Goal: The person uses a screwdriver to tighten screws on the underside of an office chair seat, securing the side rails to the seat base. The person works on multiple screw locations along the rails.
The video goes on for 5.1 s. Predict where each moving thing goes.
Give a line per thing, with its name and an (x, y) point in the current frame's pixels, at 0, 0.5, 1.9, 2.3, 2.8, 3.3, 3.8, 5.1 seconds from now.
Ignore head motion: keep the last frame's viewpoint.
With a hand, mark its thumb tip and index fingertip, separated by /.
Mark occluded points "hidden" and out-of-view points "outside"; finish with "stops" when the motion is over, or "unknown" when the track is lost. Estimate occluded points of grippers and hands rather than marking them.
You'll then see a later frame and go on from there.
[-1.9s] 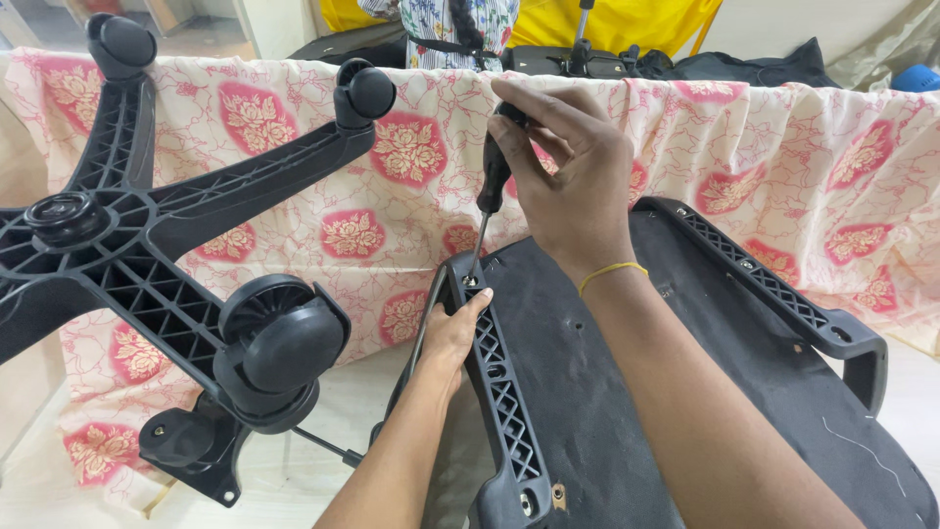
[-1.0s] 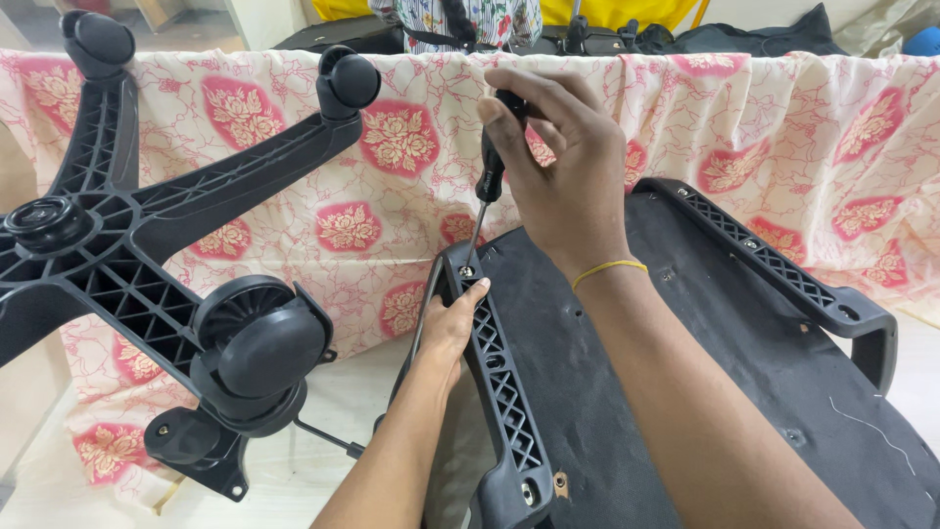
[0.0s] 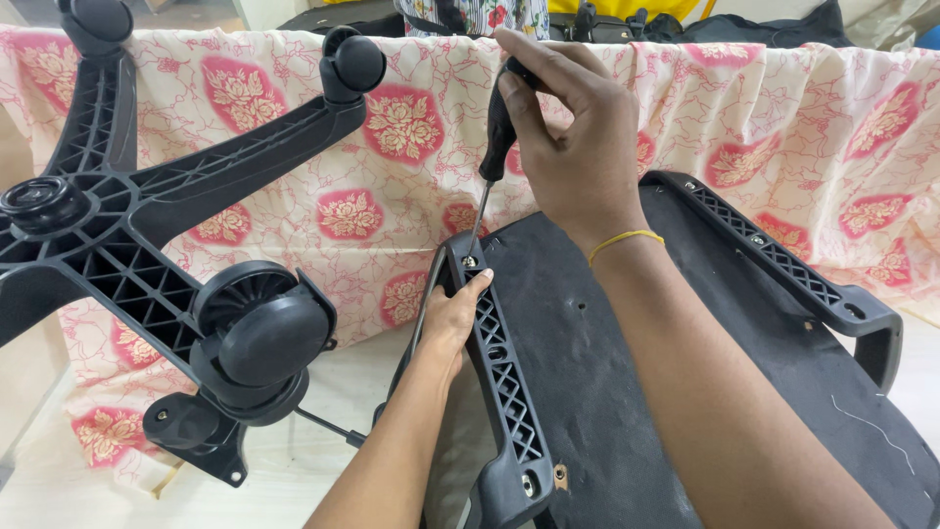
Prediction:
black-handled screwdriver: (495, 156) (510, 159) (524, 159) (541, 164) (543, 167) (546, 168) (517, 165) (526, 164)
right hand: (500, 90)/(499, 29) (508, 136)/(521, 45) (530, 144)/(543, 62) (552, 147)/(572, 73) (559, 150)/(581, 79) (565, 151)/(587, 83) (534, 92)/(542, 49) (534, 98)/(545, 59)

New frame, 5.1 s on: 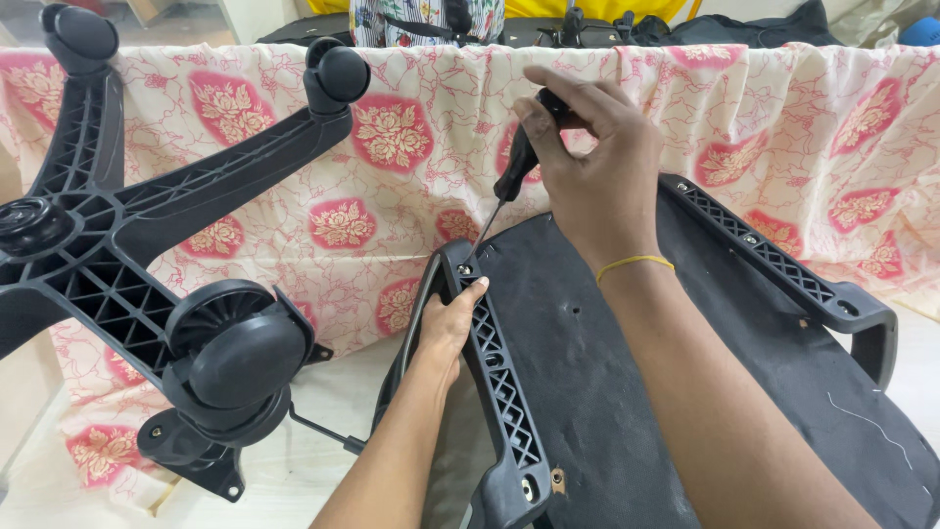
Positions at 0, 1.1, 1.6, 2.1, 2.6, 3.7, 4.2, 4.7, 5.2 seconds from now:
black-handled screwdriver: (514, 175) (522, 185) (523, 185) (527, 182) (524, 183) (522, 185) (481, 182) (497, 180) (499, 179)
right hand: (519, 109)/(529, 70) (528, 123)/(550, 90) (533, 123)/(554, 91) (536, 119)/(555, 88) (534, 118)/(555, 88) (531, 121)/(550, 91) (463, 122)/(479, 84) (485, 120)/(505, 82) (489, 119)/(503, 76)

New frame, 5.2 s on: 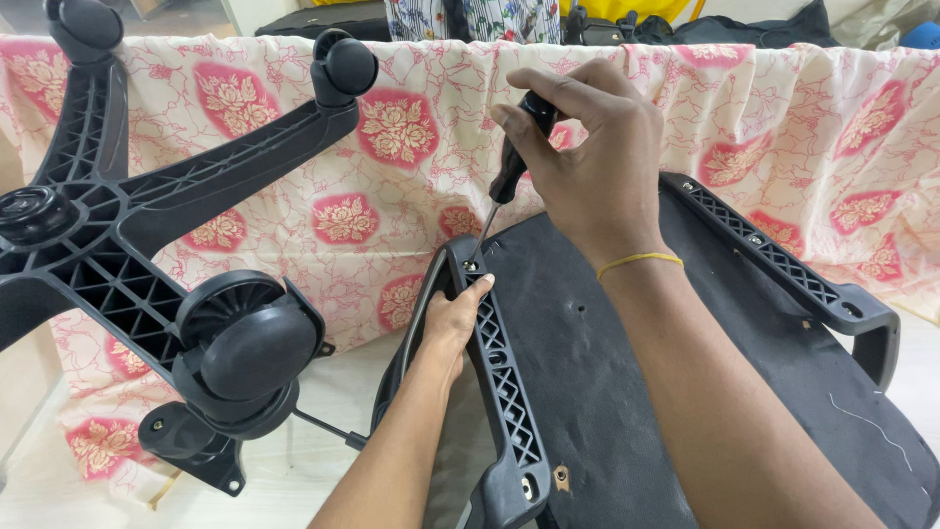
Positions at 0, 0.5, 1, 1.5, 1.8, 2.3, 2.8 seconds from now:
right hand: (502, 116)/(516, 73) (522, 116)/(517, 67) (523, 108)/(511, 72) (524, 112)/(516, 72) (505, 111)/(507, 77) (539, 107)/(535, 76) (516, 117)/(507, 75)

